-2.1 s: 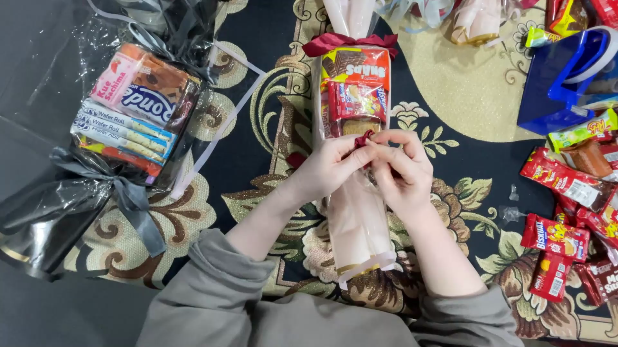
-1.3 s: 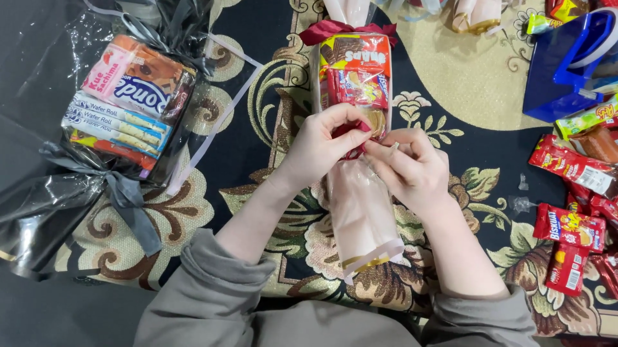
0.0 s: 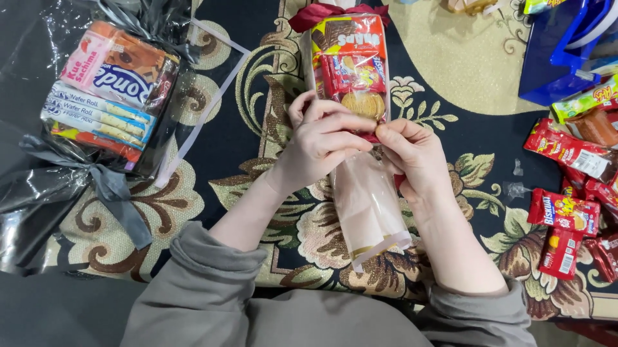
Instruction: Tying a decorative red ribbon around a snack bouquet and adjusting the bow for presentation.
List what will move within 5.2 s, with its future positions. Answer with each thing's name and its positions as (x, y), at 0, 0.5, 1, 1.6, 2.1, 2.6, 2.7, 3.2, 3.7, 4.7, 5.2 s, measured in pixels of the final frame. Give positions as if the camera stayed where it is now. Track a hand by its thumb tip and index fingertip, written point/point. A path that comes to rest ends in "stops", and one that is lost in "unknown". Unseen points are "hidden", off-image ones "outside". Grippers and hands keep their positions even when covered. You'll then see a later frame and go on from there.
red satin ribbon: (372, 137) (346, 143) (347, 147) (351, 146) (350, 146) (350, 146) (351, 147) (350, 144) (349, 144) (351, 147) (361, 152)
left hand: (366, 147)/(368, 147) (319, 146)/(322, 148) (314, 155)/(320, 153) (332, 151)/(330, 150) (335, 154)/(333, 150) (339, 165)/(332, 148) (336, 169)/(333, 152) (322, 140)/(327, 142) (334, 150)/(336, 146) (325, 153)/(316, 138) (314, 155)/(321, 157)
right hand: (379, 132)/(379, 140) (411, 130)/(411, 137) (413, 147)/(407, 165) (402, 122)/(399, 129) (412, 125)/(410, 128) (422, 118)/(421, 120) (423, 118)/(420, 121) (424, 118)/(418, 125) (426, 117)/(421, 126) (391, 154)/(391, 152) (413, 150)/(413, 163)

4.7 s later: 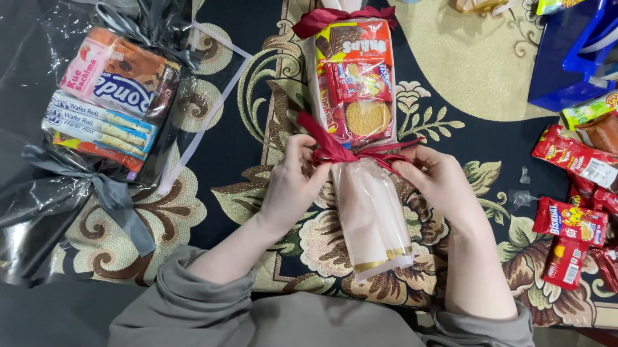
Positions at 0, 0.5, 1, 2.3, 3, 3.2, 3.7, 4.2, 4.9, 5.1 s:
pink-wrapped snack bouquet: (359, 112) (364, 114) (367, 112) (363, 118) (368, 120) stops
red satin ribbon: (354, 156) (364, 160) (368, 158) (354, 166) (356, 169) (358, 171) (362, 167) (361, 167) (369, 166) (369, 166)
left hand: (328, 164)/(318, 147) (317, 163)/(324, 165) (338, 186)/(334, 163) (321, 173)/(319, 174) (328, 174)/(323, 176) (331, 172)/(325, 174) (337, 175)/(334, 179) (344, 169)/(337, 169) (375, 133)/(391, 106) (373, 129)/(391, 107)
right hand: (395, 164)/(395, 161) (417, 159)/(417, 171) (431, 176)/(420, 169) (416, 171)/(413, 151) (386, 173)/(383, 177) (405, 168)/(400, 172) (402, 161)/(405, 160) (374, 225)/(375, 212) (397, 290)/(381, 277) (386, 279)/(375, 269)

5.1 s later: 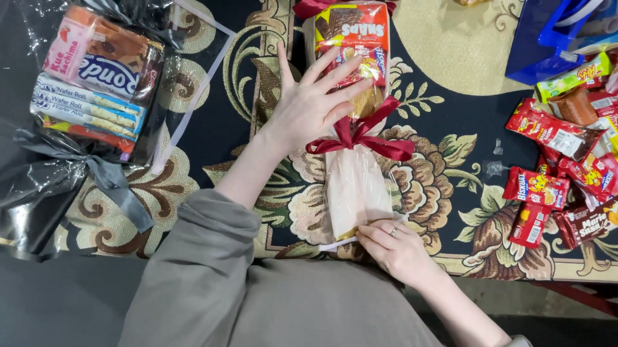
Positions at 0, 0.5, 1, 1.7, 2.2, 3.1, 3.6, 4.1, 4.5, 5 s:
pink-wrapped snack bouquet: (353, 93) (352, 92) (352, 91) (352, 92) (354, 88) (352, 88) (302, 135) (353, 180) (348, 178) (359, 169)
red satin ribbon: (351, 142) (351, 142) (349, 139) (345, 138) (349, 140) (347, 142) (261, 170) (303, 163) (302, 163) (318, 141)
left hand: (354, 104)/(370, 82) (295, 120)/(303, 122) (316, 140)/(317, 145) (305, 137)/(301, 139) (349, 191)/(353, 184) (341, 90)/(321, 47) (276, 127)/(310, 81) (198, 113)/(205, 120) (220, 110)/(194, 116) (185, 51)/(193, 57)
right hand: (367, 242)/(358, 234) (410, 155)/(407, 140) (391, 150)/(385, 151) (393, 156)/(393, 156) (375, 143)/(382, 143) (360, 108)/(389, 59) (331, 179)/(326, 171) (385, 171)/(402, 154) (340, 164)/(344, 129) (361, 151)/(368, 126)

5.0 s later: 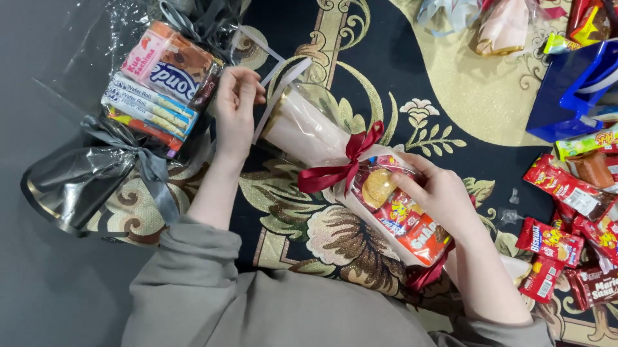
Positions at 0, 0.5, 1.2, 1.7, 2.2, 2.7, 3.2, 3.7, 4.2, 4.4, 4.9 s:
pink-wrapped snack bouquet: (384, 197) (389, 199) (393, 198) (396, 187) (382, 155) (362, 206) (352, 204) (399, 163) (389, 194) (393, 211) (393, 214)
red satin ribbon: (351, 166) (357, 167) (364, 164) (368, 147) (363, 114) (307, 197) (302, 194) (338, 203) (403, 244) (412, 258) (410, 260)
left hand: (251, 74)/(255, 79) (291, 116)/(286, 113) (289, 93)/(283, 104) (311, 65)/(315, 78) (317, 84)/(319, 93) (363, 151)/(349, 155) (394, 183)/(368, 187) (374, 159)/(340, 61) (305, 63)/(314, 58) (307, 101)/(274, 85) (340, 83)/(340, 82)
right hand: (389, 180)/(397, 159) (395, 181)/(404, 162) (403, 179)/(406, 160) (406, 172)/(411, 151) (417, 159)/(414, 138) (392, 189)/(375, 155) (403, 278)/(379, 268) (443, 149)/(489, 87) (372, 169)/(365, 96) (383, 183)/(374, 142) (383, 185)/(373, 146)

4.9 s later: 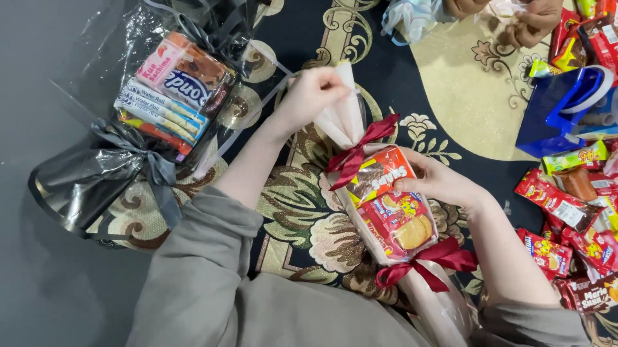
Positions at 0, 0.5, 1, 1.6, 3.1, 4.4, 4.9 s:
pink-wrapped snack bouquet: (396, 218) (399, 218) (399, 219) (400, 217) (414, 222) (410, 224) (410, 219)
red satin ribbon: (413, 263) (417, 263) (415, 263) (416, 264) (433, 265) (428, 266) (427, 262)
left hand: (347, 93)/(347, 92) (336, 74)/(329, 83) (352, 68)/(338, 75) (329, 102)/(324, 116) (318, 95)/(313, 96) (342, 85)/(343, 86) (362, 104)/(344, 98)
right hand: (388, 189)/(376, 153) (398, 189)/(381, 159) (402, 190)/(384, 161) (399, 187)/(383, 159) (416, 194)/(395, 167) (411, 196)/(390, 169) (410, 191)/(391, 164)

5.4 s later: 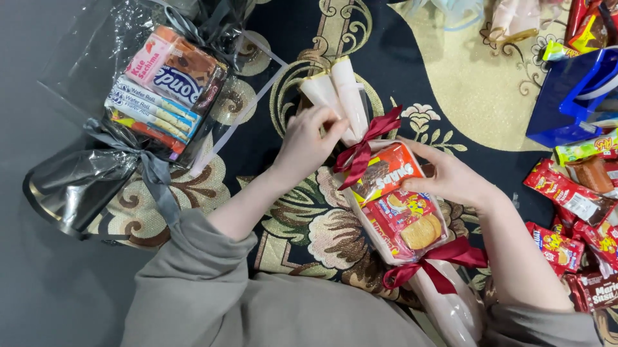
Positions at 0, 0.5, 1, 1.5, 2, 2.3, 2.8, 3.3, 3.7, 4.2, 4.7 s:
pink-wrapped snack bouquet: (407, 217) (398, 217) (394, 215) (392, 212) (393, 211) (395, 208) (404, 207) (400, 207) (392, 143) (357, 115) (355, 120)
red satin ribbon: (423, 262) (421, 255) (421, 255) (421, 255) (421, 255) (421, 255) (421, 255) (426, 252) (408, 188) (370, 160) (370, 160)
left hand: (349, 123)/(337, 133) (331, 134)/(331, 132) (326, 135)/(334, 129) (337, 142)/(341, 144) (336, 137)/(338, 143) (307, 127)/(319, 131) (342, 153)/(337, 157) (317, 125)/(308, 145) (314, 117)/(311, 135) (374, 238)/(370, 219) (379, 259)/(380, 242)
right hand: (398, 190)/(394, 142) (357, 207)/(350, 195) (337, 155)/(339, 146) (350, 142)/(342, 136) (367, 140)/(360, 122) (377, 128)/(368, 113) (391, 123)/(384, 103) (405, 212)/(423, 171) (391, 137)/(403, 114) (425, 204)/(422, 188) (411, 230)/(407, 229)

